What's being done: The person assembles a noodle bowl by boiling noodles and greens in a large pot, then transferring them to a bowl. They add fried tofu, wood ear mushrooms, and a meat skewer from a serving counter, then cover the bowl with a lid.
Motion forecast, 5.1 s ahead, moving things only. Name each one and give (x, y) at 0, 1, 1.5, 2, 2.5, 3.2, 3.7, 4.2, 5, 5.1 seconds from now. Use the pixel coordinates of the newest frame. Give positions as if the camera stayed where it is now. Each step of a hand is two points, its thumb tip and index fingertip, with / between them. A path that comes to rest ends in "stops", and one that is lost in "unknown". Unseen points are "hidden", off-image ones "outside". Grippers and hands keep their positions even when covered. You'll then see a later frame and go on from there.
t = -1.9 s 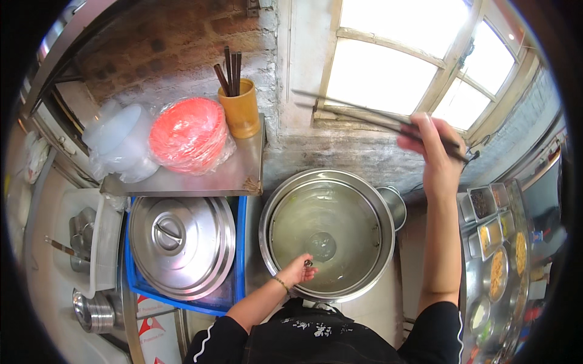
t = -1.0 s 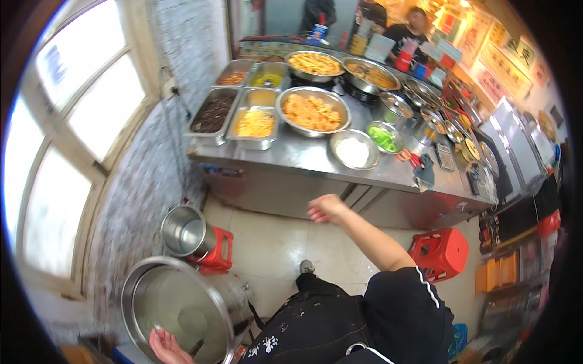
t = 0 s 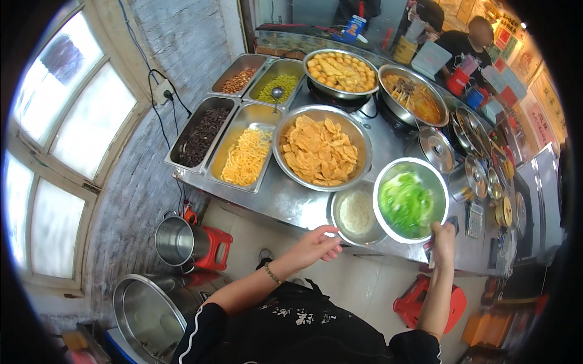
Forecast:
steel bowl with greens: (411, 200) (266, 149) (320, 159) (297, 175) (255, 167) (262, 173) (287, 162) stops
long steel serving tongs: hidden (491, 135) (480, 137) (490, 138) (354, 155) (341, 150) (355, 139) (372, 144) (368, 140) (366, 134)
portion of fried tofu skin: hidden hidden hidden hidden hidden (312, 147) (312, 130) (294, 162) stops
left hand: (335, 239)/(338, 232) (262, 170)/(259, 170) (314, 188)/(314, 189) (289, 206)/(287, 204) (239, 196)/(237, 187) (246, 200)/(244, 190) (270, 187)/(268, 179) (269, 184)/(263, 173) stops
right hand: (433, 223)/(428, 223) (478, 166)/(479, 172) (482, 154)/(489, 152) (495, 144)/(499, 137) (380, 171)/(383, 154) (370, 165)/(372, 157) (390, 158)/(388, 141) (400, 159)/(400, 149) stops

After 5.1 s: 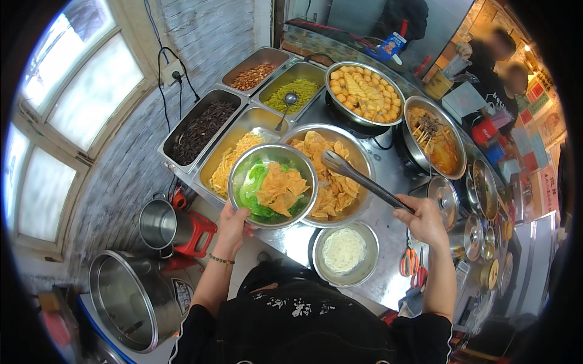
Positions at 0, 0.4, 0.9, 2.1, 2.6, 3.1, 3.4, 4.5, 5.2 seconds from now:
steel bowl with greens: (273, 187) (277, 187) (266, 194) (178, 220) (180, 212) (190, 199) (184, 201) (213, 192) (154, 173)
long steel serving tongs: (367, 183) (343, 199) (328, 191) (243, 172) (242, 168) (248, 161) (243, 165) (246, 177) (201, 121)
portion of fried tofu skin: (281, 188) (283, 192) (266, 199) (179, 223) (180, 215) (190, 202) (185, 204) (214, 199) (153, 177)
portion of yellow shredded strips: hidden hidden hidden hidden hidden hidden (229, 167) (210, 169) (155, 170)
left hand: (249, 208)/(248, 192) (254, 210)/(253, 194) (243, 216)/(244, 200) (167, 247)/(166, 237) (168, 239)/(167, 228) (175, 226)/(172, 211) (171, 228)/(169, 216) (198, 223)/(193, 209) (141, 199)/(141, 189)
right hand: (394, 215)/(396, 201) (378, 227)/(377, 208) (368, 224)/(372, 196) (286, 181)/(292, 171) (283, 176)/(290, 172) (290, 174)/(296, 167) (282, 173)/(289, 169) (304, 185)/(306, 174) (248, 137)/(256, 129)

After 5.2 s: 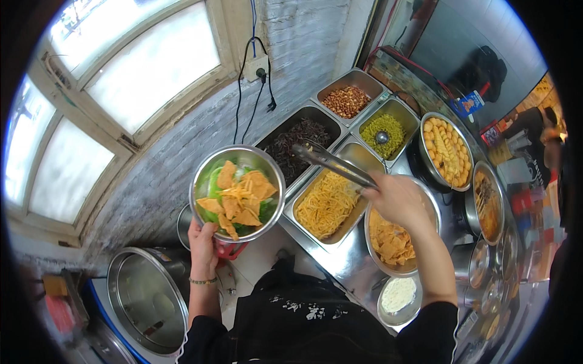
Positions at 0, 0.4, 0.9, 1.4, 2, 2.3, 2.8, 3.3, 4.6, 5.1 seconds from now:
steel bowl with greens: (237, 194) (232, 189) (258, 176) (310, 176) (329, 175) (322, 170) (332, 159) (347, 145) (329, 130) (339, 150)
long steel serving tongs: (338, 167) (328, 151) (350, 135) (412, 210) (418, 221) stops
portion of fried tofu skin: (236, 198) (231, 193) (258, 180) (310, 182) (326, 181) (320, 175) (331, 164) (346, 151) (327, 135) (337, 156)
portion of yellow shredded strips: (240, 190) (234, 185) (262, 173) hidden hidden hidden hidden hidden hidden hidden
portion of wood ear mushrooms: hidden (296, 141) (312, 126) (308, 177) (325, 175) (317, 171) (330, 158) (345, 144) (327, 130) (336, 149)
small steel serving spoon: (382, 140) (382, 140) (382, 140) (382, 140) (382, 140) (388, 137) (387, 157) (370, 131) (357, 108) (378, 131)
left hand: (216, 222)/(216, 209) (209, 212)/(210, 201) (237, 197)/(238, 186) (281, 196)/(282, 184) (300, 192)/(302, 180) (296, 188)/(298, 176) (306, 173)/(310, 163) (323, 158)/(325, 147) (308, 142)/(308, 133) (318, 159)/(317, 145)
right hand: (372, 191)/(377, 183) (350, 166)/(355, 162) (383, 165)/(383, 158) (437, 246)/(441, 225) (383, 193)/(394, 177) (407, 153)/(404, 154) (415, 161)/(408, 162) (424, 171)/(419, 163) (412, 130)/(404, 126) (396, 175)/(405, 160)

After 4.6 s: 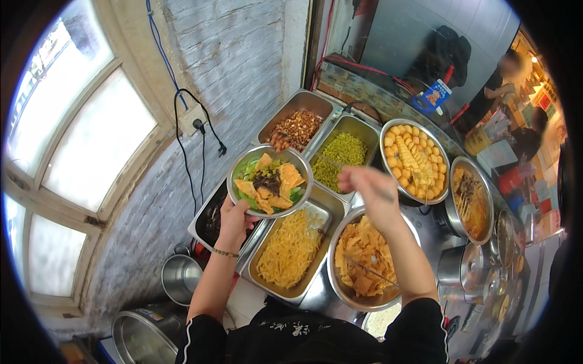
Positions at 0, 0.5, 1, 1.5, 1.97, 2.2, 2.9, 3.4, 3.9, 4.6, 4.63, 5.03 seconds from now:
steel bowl with greens: (270, 181) (278, 208) (297, 218) (340, 244) (401, 277) (427, 275) (433, 264) (436, 267) (443, 268) (469, 250) (469, 249) (475, 239)
long steel serving tongs: (372, 268) (372, 268) (390, 269) (429, 291) (518, 284) (518, 260) (518, 243) (513, 240) (507, 239) (529, 240) (529, 240) (538, 240)
portion of fried tofu skin: (269, 187) (278, 214) (295, 225) (339, 251) (399, 283) (426, 281) (432, 270) (434, 273) (441, 274) (467, 255) (468, 254) (474, 243)
portion of wood ear mushrooms: (267, 181) (275, 208) (293, 219) (337, 247) (396, 283) (424, 281) (430, 269) (432, 270) (440, 271) (467, 251) (468, 250) (474, 239)
small steel serving spoon: (296, 148) (330, 160) stops
golden braised food piece: hidden hidden hidden hidden hidden hidden hidden hidden (475, 216) (497, 216) (498, 216) (505, 212)
left hand: (248, 200)/(249, 189) (255, 226)/(254, 208) (264, 237)/(268, 219) (309, 272)/(308, 254) (380, 311)/(376, 298) (408, 305)/(407, 288) (420, 287)/(420, 271) (421, 285)/(422, 269) (429, 286)/(430, 269) (456, 264)/(457, 249) (457, 262)/(457, 248) (464, 250)/(463, 235)
right hand: (356, 174)/(347, 168) (354, 211)/(363, 190) (385, 282)/(400, 262) (401, 295)/(417, 263) (492, 283)/(496, 269) (503, 256)/(504, 248) (507, 240)/(507, 241) (500, 231)/(502, 236) (496, 238)/(498, 243) (513, 240)/(515, 237) (514, 239)/(515, 237) (523, 237)/(524, 231)

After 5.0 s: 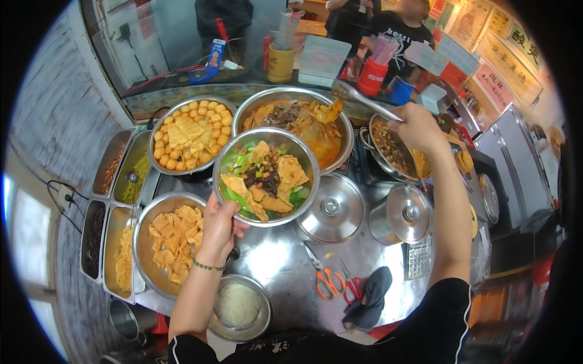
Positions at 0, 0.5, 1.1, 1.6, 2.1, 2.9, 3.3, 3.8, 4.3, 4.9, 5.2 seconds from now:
steel bowl with greens: (266, 177) (271, 187) (147, 265) (128, 278) (334, 358) (492, 325) (503, 308) (509, 260) (493, 212) (480, 189) (480, 189)
long steel serving tongs: (370, 104) (346, 180) (139, 288) (178, 300) outside hidden hidden hidden hidden hidden hidden
portion of fried tofu skin: (268, 184) (267, 202) (144, 280) (122, 291) outside (492, 333) (504, 314) (512, 266) (498, 217) (485, 196) (485, 196)
portion of wood ear mushrooms: (263, 178) (266, 190) (144, 270) (125, 282) (322, 361) (490, 324) (501, 308) (507, 261) (492, 213) (479, 191) (479, 191)
golden braised food piece: (325, 112) (297, 175) (159, 250) (142, 270) (361, 345) (496, 321) (506, 303) (512, 253) (496, 205) (482, 181) (482, 181)
left hand: (238, 202)/(236, 183) (239, 213)/(238, 195) (135, 294)/(130, 273) (114, 304)/(113, 289) outside (486, 336)/(488, 329) (499, 319)/(500, 311) (507, 273)/(506, 268) (493, 224)/(490, 220) (484, 207)/(475, 208) (495, 235)/(489, 234)
right hand: (394, 124)/(395, 116) (377, 168)/(373, 155) (254, 250)/(262, 214) (208, 279)/(213, 250) outside outside outside (494, 318)/(493, 318) (503, 267)/(501, 267) (498, 190)/(494, 188) (474, 189)/(469, 174)

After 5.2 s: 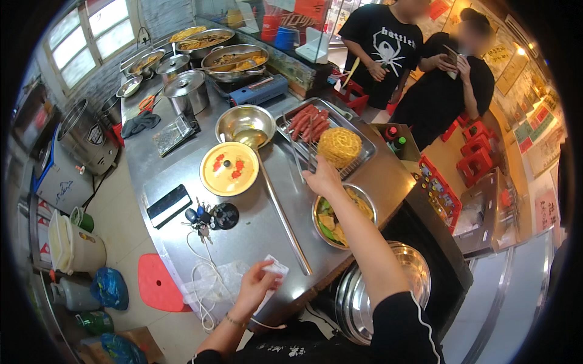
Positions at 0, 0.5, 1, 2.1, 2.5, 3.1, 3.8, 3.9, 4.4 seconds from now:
steel tongs with slotted tips: (298, 155) (313, 134) (371, 178) (384, 224) (302, 156) (285, 166) stops
round golden fried cake: (340, 145) (340, 145) (339, 146) (345, 204) stops
long steel soup ladle: (271, 191) (271, 191) (271, 191) (271, 191) (271, 191) (274, 195) (371, 224) (409, 250) (449, 315)
left hand: (274, 273)/(274, 261) (226, 275)/(229, 266) (248, 267)/(251, 258) (269, 278)/(272, 269) (255, 275)/(257, 266) (246, 260)/(249, 252) (337, 290)/(340, 278) (372, 298)/(375, 284) (398, 306)/(405, 290)
right hand: (306, 173)/(320, 157) (318, 163)/(331, 145) (370, 192)/(370, 196) (387, 255)/(389, 245) (301, 185)/(317, 170) (291, 234)/(300, 230) (385, 302)/(384, 301) (406, 325)/(405, 325) outside

